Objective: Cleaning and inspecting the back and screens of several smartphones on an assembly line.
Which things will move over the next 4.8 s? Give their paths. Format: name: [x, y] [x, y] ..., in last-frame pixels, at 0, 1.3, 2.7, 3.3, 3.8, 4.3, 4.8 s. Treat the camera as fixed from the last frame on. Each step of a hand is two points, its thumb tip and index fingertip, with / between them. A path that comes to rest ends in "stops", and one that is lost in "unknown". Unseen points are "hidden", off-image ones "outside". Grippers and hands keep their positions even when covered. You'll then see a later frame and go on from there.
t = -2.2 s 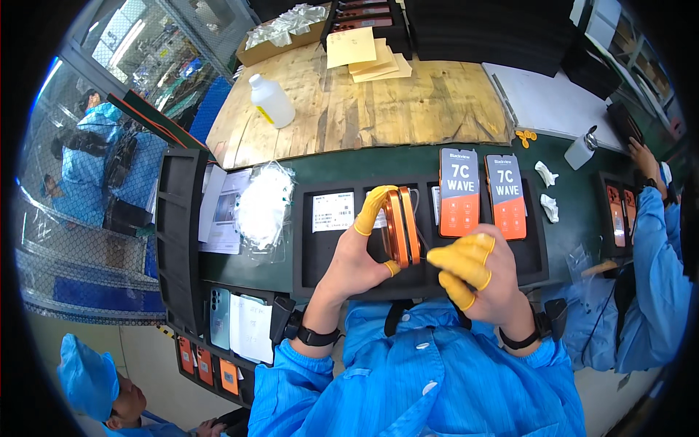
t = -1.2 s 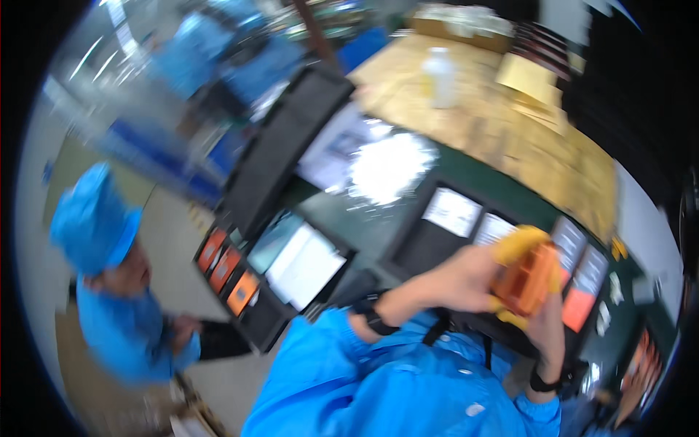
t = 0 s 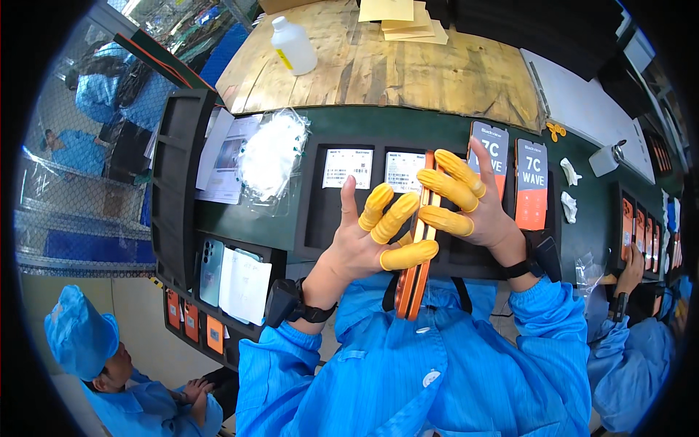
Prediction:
orange smartphone with 7C WAVE screen film: [425, 246] [425, 268] [412, 177] [392, 177] [395, 179] [399, 179] [370, 188]
orange smartphone with 7C WAVE screen film: [414, 246] [413, 267] [418, 190] [399, 188] [400, 192] [406, 192] [364, 200]
left hand: [411, 240]/[431, 242] [406, 298]/[423, 284] [354, 168]/[412, 168] [345, 176]/[409, 167] [344, 178]/[401, 165] [347, 178]/[402, 167] [363, 192]/[377, 180]
right hand: [431, 213]/[414, 211] [422, 239]/[412, 249] [422, 202]/[451, 144] [411, 201]/[438, 143] [412, 203]/[434, 145] [414, 202]/[436, 148] [437, 236]/[450, 172]

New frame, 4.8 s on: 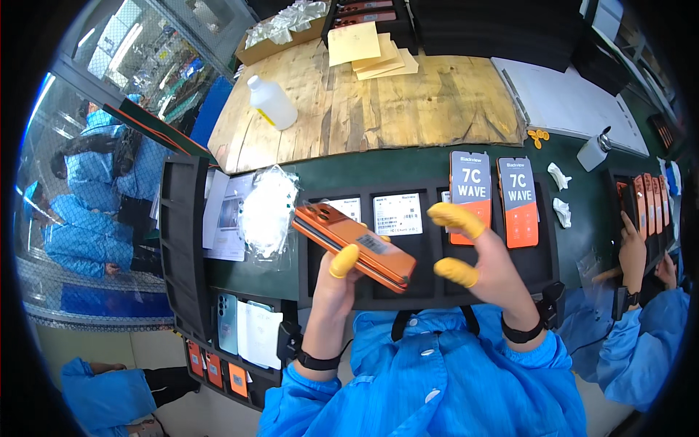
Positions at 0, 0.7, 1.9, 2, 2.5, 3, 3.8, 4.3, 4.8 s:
orange smartphone with 7C WAVE screen film: [356, 240] [410, 208] [393, 207] stops
orange smartphone with 7C WAVE screen film: [351, 255] [305, 241] [340, 210] stops
white cleaning cloth: [561, 212] [561, 212] [561, 212] [561, 207] [584, 209] [616, 160] [525, 247] [508, 258] [515, 274]
left hand: [350, 246]/[365, 228] [305, 248]/[316, 219] [318, 209]/[303, 199] [334, 219]/[325, 206] [446, 249]/[446, 237] [466, 260]/[466, 246] [518, 256]/[522, 230] [504, 267]/[508, 240] [504, 274]/[507, 232]
right hand: [423, 277]/[429, 214] [429, 238]/[433, 210] [571, 229]/[579, 215] [563, 220]/[571, 205] [591, 206]/[585, 196] [621, 163]/[616, 154] [530, 253]/[534, 236] [513, 271]/[522, 241] [517, 263]/[517, 251]

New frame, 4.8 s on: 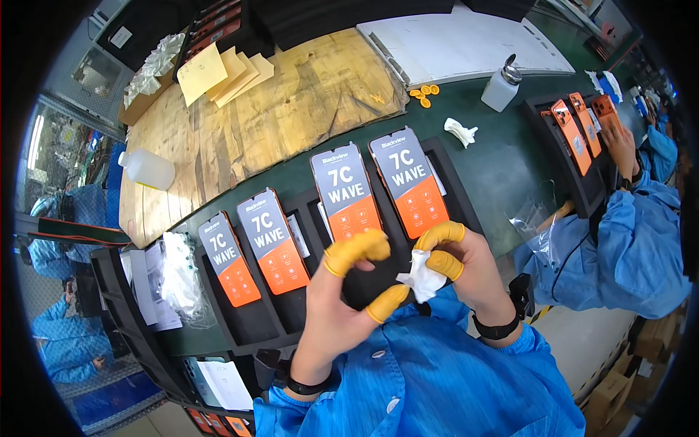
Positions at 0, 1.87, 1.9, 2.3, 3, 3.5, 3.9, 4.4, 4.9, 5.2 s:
white cleaning cloth: [422, 276] [420, 252] [422, 250] [464, 203] [532, 77] [524, 75] [415, 198] [392, 137] [413, 148] [411, 146]
left hand: [402, 285]/[385, 242] [403, 245]/[397, 218] [402, 246]/[395, 220] [395, 243]/[387, 218] [335, 167]/[325, 143] [321, 169]/[313, 146] [442, 280]/[439, 248] [442, 280]/[439, 249] [439, 277]/[439, 249] [435, 275]/[437, 248]
right hand: [421, 261]/[418, 247] [446, 242]/[411, 241] [444, 243]/[410, 242] [486, 197]/[474, 189] [537, 81]/[536, 77] [531, 79]/[532, 73] [435, 211]/[421, 189] [415, 168]/[397, 147] [431, 165]/[416, 142] [427, 168]/[416, 145]

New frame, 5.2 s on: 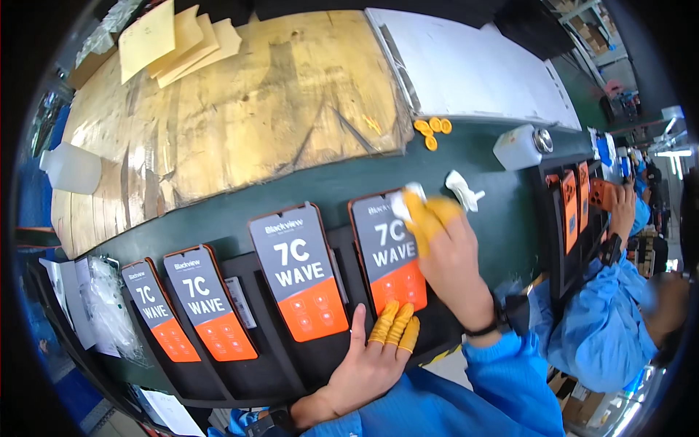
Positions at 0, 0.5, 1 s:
white cleaning cloth: [407, 202] [380, 265] [404, 215]
left hand: [400, 349]/[407, 321] [400, 350]/[408, 325] [401, 339]/[422, 309]
right hand: [417, 230]/[413, 203] [400, 273]/[379, 241] [425, 235]/[412, 212]

